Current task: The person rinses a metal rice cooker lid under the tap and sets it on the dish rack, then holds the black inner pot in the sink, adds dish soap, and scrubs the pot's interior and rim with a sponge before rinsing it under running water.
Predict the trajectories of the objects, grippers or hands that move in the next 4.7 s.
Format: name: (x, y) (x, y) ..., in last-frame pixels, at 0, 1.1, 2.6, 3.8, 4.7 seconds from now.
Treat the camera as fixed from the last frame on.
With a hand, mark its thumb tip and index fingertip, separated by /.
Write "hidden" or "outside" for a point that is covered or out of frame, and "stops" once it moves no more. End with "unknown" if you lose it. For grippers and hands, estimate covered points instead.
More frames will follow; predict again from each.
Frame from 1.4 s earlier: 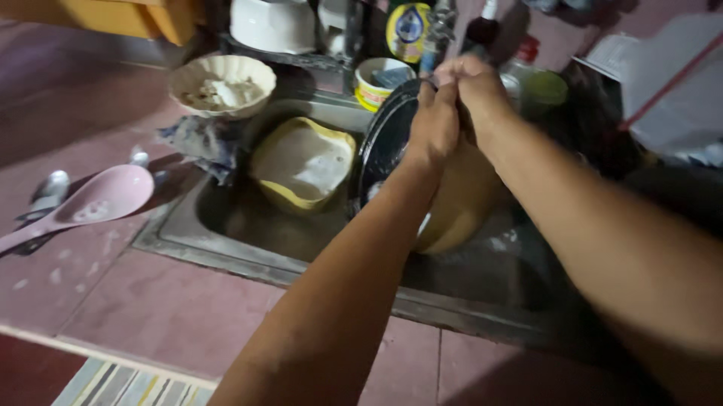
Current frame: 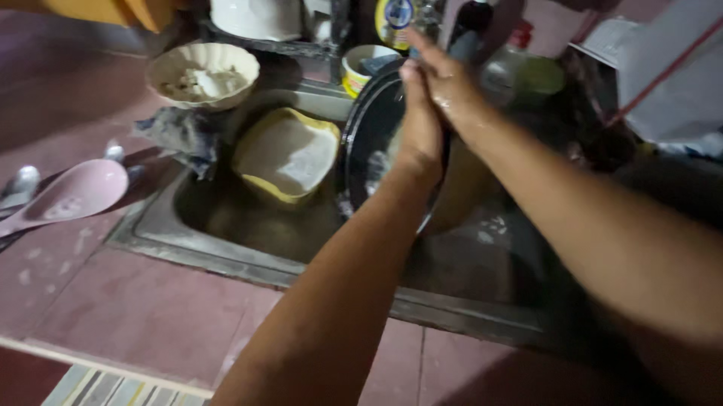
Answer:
left hand: (405, 74)/(437, 68) (420, 85)/(452, 95) (441, 90)/(471, 92) (419, 104)/(438, 105) (401, 80)/(442, 84)
right hand: (413, 73)/(414, 37) (428, 72)/(416, 68) (449, 82)/(447, 66) (426, 67)/(420, 58) (434, 88)/(429, 68)

